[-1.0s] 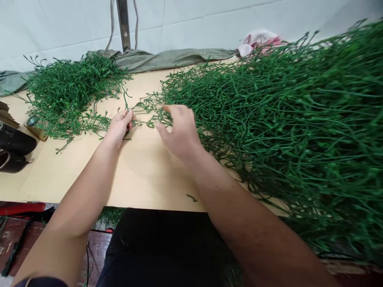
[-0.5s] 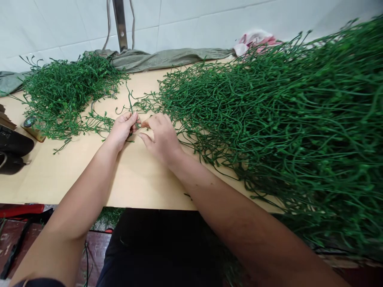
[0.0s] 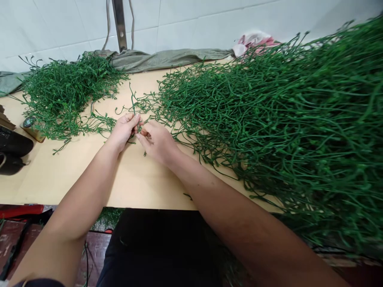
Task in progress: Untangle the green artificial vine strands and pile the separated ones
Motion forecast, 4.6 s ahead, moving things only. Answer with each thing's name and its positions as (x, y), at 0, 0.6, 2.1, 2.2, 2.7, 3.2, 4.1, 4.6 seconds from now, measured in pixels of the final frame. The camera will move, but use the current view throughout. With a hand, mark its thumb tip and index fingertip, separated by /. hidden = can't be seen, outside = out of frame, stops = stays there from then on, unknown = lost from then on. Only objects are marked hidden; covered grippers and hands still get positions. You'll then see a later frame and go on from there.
small tangled bunch of green vine strands: (136, 124) (125, 122) (117, 116) (119, 117) (134, 116) (145, 125) (140, 123) (140, 123)
left hand: (142, 112)/(140, 124) (129, 106)/(129, 118) (100, 90)/(115, 97) (99, 90)/(116, 96) (123, 92)/(135, 94) (150, 119)/(148, 117) (144, 115)/(137, 119) (142, 113)/(139, 118)
right hand: (138, 135)/(143, 139) (144, 130)/(149, 136) (136, 134)/(136, 121) (124, 143)/(127, 126) (133, 135)/(132, 133) (146, 122)/(141, 120) (147, 124)/(149, 126) (155, 115)/(152, 121)

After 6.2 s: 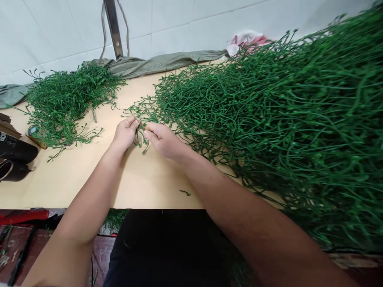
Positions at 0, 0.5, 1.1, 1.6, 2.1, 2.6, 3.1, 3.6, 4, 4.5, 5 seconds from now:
small tangled bunch of green vine strands: (140, 133) (125, 134) (132, 135) (136, 134) (137, 136) (137, 135) (136, 135) (124, 131) (129, 131) (141, 141) (139, 143)
green vine strand: hidden hidden hidden hidden hidden hidden (146, 130) (139, 174) hidden hidden hidden
left hand: (142, 120)/(140, 128) (122, 112)/(125, 119) (137, 124)/(136, 118) (140, 127)/(141, 118) (145, 126)/(145, 122) (145, 116)/(142, 120) (140, 117)/(138, 123) (123, 117)/(125, 121) (126, 112)/(129, 115) (141, 117)/(142, 118) (142, 121)/(141, 125)
right hand: (144, 132)/(152, 137) (167, 109)/(166, 113) (188, 98)/(204, 80) (145, 129)/(146, 133) (141, 129)/(143, 125) (148, 126)/(151, 133) (149, 122)/(144, 127) (135, 144)/(138, 154) (182, 106)/(186, 100) (140, 131)/(144, 132) (144, 135)/(152, 137)

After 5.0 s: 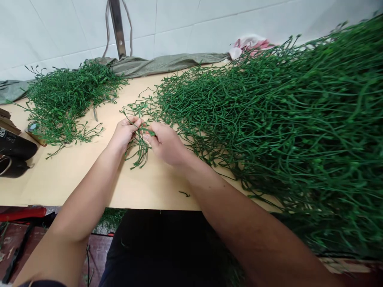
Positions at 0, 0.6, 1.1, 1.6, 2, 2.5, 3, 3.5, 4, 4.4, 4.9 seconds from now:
small tangled bunch of green vine strands: (139, 143) (133, 139) (140, 142) (143, 140) (141, 143) (124, 132) (140, 142) (142, 140) (120, 133) (131, 136) (127, 134)
left hand: (143, 121)/(142, 125) (127, 115)/(130, 120) (141, 118)/(140, 122) (140, 119)/(139, 124) (138, 122)/(137, 124) (120, 119)/(119, 122) (136, 117)/(137, 123) (142, 120)/(140, 125) (111, 117)/(111, 121) (122, 115)/(123, 118) (118, 108)/(119, 114)
right hand: (145, 135)/(153, 137) (155, 123)/(156, 128) (155, 126)/(155, 116) (144, 131)/(138, 136) (140, 134)/(141, 144) (119, 166)/(125, 177) (151, 128)/(156, 106) (141, 132)/(138, 139) (116, 173)/(116, 179) (189, 104)/(193, 90) (130, 138)/(127, 130)

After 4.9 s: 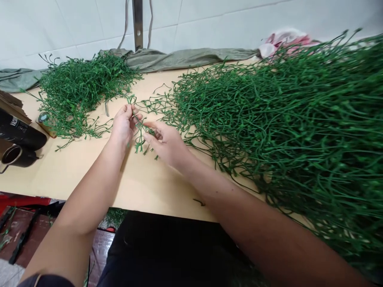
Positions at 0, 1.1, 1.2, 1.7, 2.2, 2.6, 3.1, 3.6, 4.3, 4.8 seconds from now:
small tangled bunch of green vine strands: (139, 131) (131, 133) (132, 134) (125, 127) (136, 127) (135, 120) (139, 124) (141, 125) (139, 124) (147, 122)
branched green vine sprig: hidden (134, 140) (135, 142) (114, 187) hidden hidden hidden hidden hidden hidden
left hand: (132, 102)/(132, 109) (130, 112)/(130, 114) (130, 112)/(131, 114) (116, 108)/(117, 112) (132, 103)/(132, 109) (124, 103)/(123, 106) (132, 103)/(132, 109) (136, 104)/(135, 110) (135, 105)/(133, 111) (141, 101)/(142, 107)
right hand: (142, 135)/(139, 126) (140, 147)/(141, 151) (140, 148)/(142, 152) (131, 182)/(137, 192) (207, 102)/(220, 84) (137, 138)/(137, 135) (139, 137)/(143, 125) (143, 134)/(152, 138) (201, 97)/(200, 105) (150, 132)/(160, 132)

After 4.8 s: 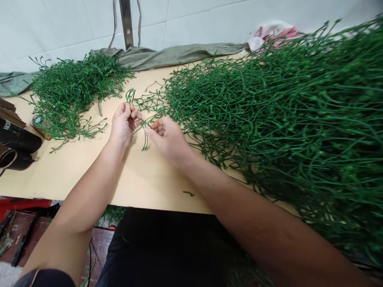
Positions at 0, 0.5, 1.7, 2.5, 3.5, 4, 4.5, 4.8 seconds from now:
small tangled bunch of green vine strands: (139, 121) (138, 118) (122, 116) (127, 129) (55, 215) hidden hidden hidden
loose green vine sprigs: (92, 128) (92, 128) (92, 128) (92, 128) (92, 128) (92, 128) (98, 124) (92, 112)
left hand: (131, 100)/(132, 106) (130, 100)/(129, 108) (121, 106)/(120, 112) (130, 147)/(129, 144) (47, 236)/(53, 231) (37, 198)/(46, 194) (95, 125)/(99, 127) (126, 84)/(132, 86)
right hand: (142, 130)/(152, 130) (147, 126)/(151, 131) (157, 122)/(155, 133) (157, 134)/(156, 129) (162, 139)/(163, 131) (161, 138)/(162, 132) (162, 131)/(161, 129) (168, 127)/(169, 125)

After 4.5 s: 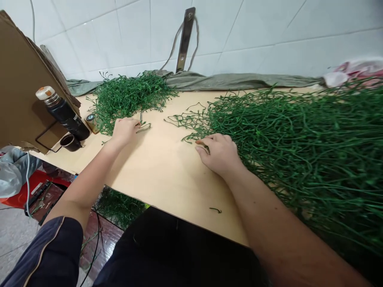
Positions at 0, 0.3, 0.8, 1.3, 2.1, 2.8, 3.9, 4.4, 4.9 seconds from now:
loose green vine sprigs: (141, 126) (144, 115) (142, 123) stops
green vine sprig: hidden hidden hidden hidden (180, 135) (169, 112) (169, 105) hidden hidden
left hand: (138, 126)/(139, 129) (178, 98)/(182, 100) (199, 136)/(199, 140) (190, 119)/(193, 127) (188, 115)/(190, 113) (181, 118)/(175, 102) (180, 106)/(172, 96) (185, 127)/(183, 131) (180, 125)/(177, 132)
right hand: (199, 146)/(198, 144) (208, 144)/(208, 143) (199, 138)/(196, 132) (182, 128)/(179, 123) (175, 139)/(179, 130) (215, 119)/(214, 126) (193, 125)/(197, 127) (201, 113)/(201, 131) (200, 125)/(196, 132)

